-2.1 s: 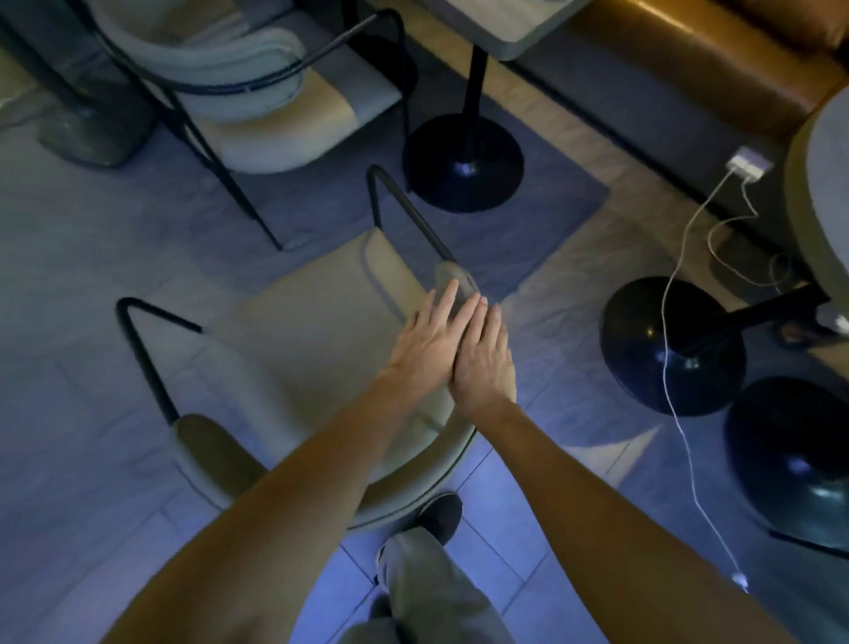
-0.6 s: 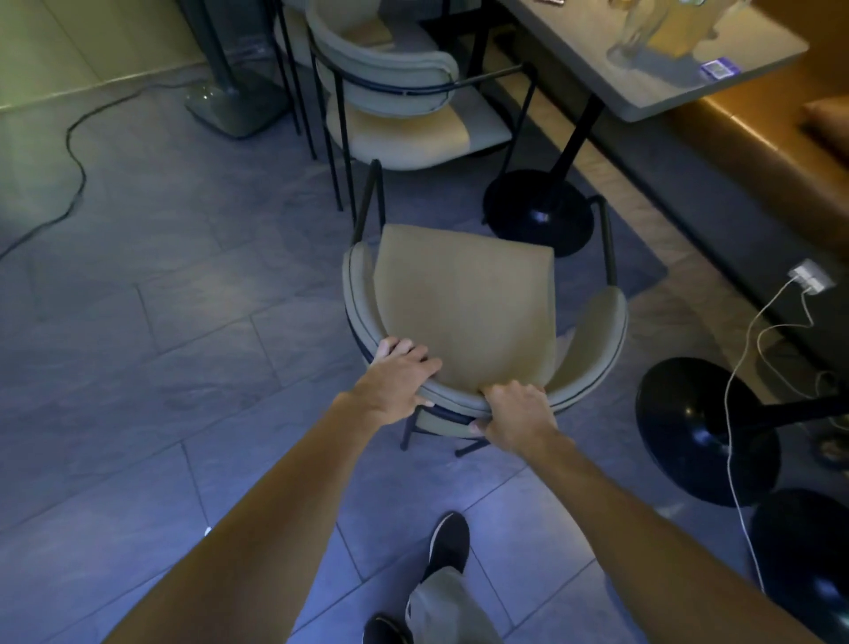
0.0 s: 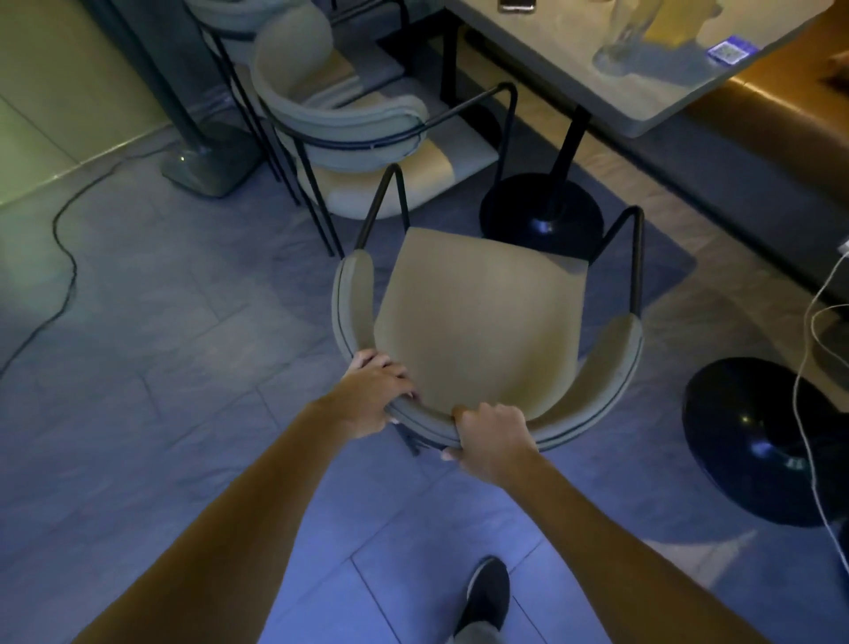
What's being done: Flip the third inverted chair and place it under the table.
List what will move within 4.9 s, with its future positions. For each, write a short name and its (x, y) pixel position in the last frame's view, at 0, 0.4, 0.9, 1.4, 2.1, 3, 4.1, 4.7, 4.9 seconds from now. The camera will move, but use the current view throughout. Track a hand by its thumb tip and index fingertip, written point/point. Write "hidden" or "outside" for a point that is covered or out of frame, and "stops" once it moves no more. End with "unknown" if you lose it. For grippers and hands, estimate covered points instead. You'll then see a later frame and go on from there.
beige armchair with black metal frame: (480, 332) (478, 313) (490, 316) (512, 290) (520, 262) (511, 267) (492, 270) stops
left hand: (400, 415)/(423, 392) (382, 366)/(411, 356) (378, 373)/(401, 364) (396, 309)/(409, 306) (414, 252)/(430, 255) (409, 249)/(420, 251) (374, 221)/(400, 233) (374, 231)/(396, 233) (374, 233)/(397, 232)
right hand: (442, 444)/(463, 419) (424, 409)/(439, 388) (419, 409)/(430, 381) (423, 347)/(438, 329) (430, 287)/(446, 280) (420, 274)/(441, 276) (386, 262)/(407, 260) stops

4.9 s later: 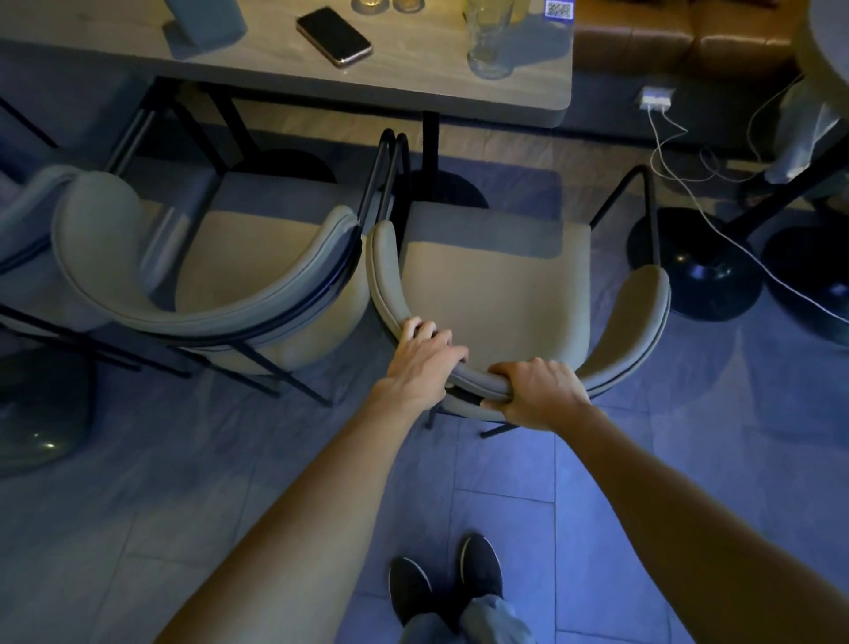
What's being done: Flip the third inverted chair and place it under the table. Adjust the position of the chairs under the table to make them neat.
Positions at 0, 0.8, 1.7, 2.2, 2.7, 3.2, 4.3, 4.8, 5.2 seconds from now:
beige armchair with black metal frame: (245, 266) (245, 266) (245, 266) (245, 266) (228, 251) (259, 269) (217, 261) (205, 252) (177, 242)
left hand: (444, 378)/(464, 359) (460, 411)/(452, 350) outside outside outside outside/(14, 208) (11, 264)/(18, 212) (12, 263)/(22, 216) (10, 265)/(23, 218)
right hand: (483, 397)/(490, 375) (453, 391)/(458, 370) outside outside outside (69, 261)/(103, 222) (87, 274)/(104, 227) (100, 275)/(120, 234) (88, 273)/(112, 232)

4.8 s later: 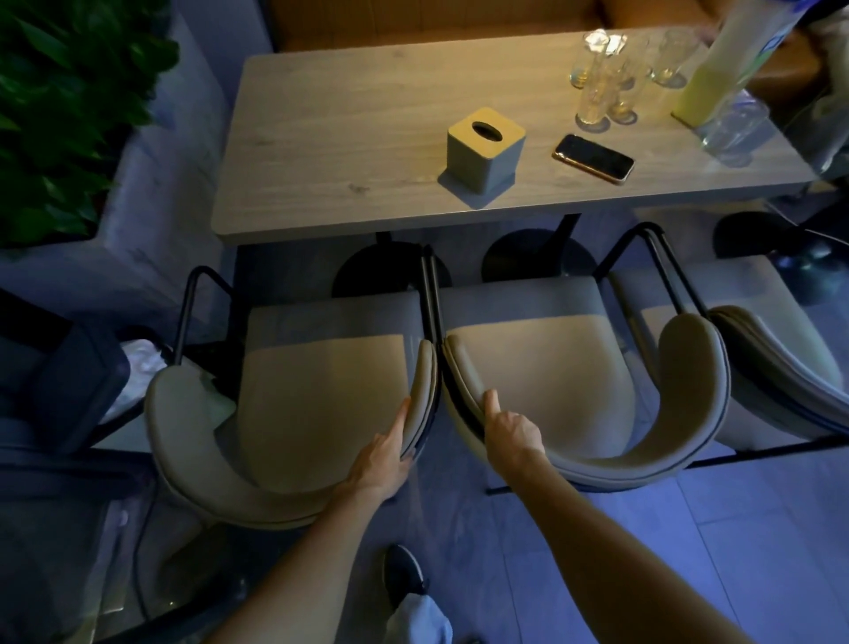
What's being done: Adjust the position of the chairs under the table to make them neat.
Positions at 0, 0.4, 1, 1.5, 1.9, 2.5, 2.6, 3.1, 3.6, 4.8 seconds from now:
beige armchair with black metal frame: (749, 345) (749, 345) (749, 345) (773, 342) (749, 349) (735, 358) (731, 356) (723, 366) stops
beige armchair with black metal frame: (557, 378) (558, 378) (594, 390) (661, 403) (641, 387) (646, 380) (645, 376) (646, 376) (649, 375) (635, 388)
left hand: (414, 446)/(402, 396) (415, 449)/(402, 398) (594, 405)/(581, 362) (828, 433)/(796, 396) (774, 421)/(760, 367) (730, 387)/(734, 343) (727, 383)/(730, 342) (723, 387)/(736, 340) (725, 384)/(736, 337) (720, 391)/(741, 339)
right hand: (505, 433)/(498, 386) (506, 435)/(498, 386) (639, 432)/(624, 385) outside outside/(845, 389) (806, 397)/(785, 362) (799, 395)/(783, 369) (782, 409)/(756, 376) (782, 407)/(756, 374) (789, 412)/(778, 385)

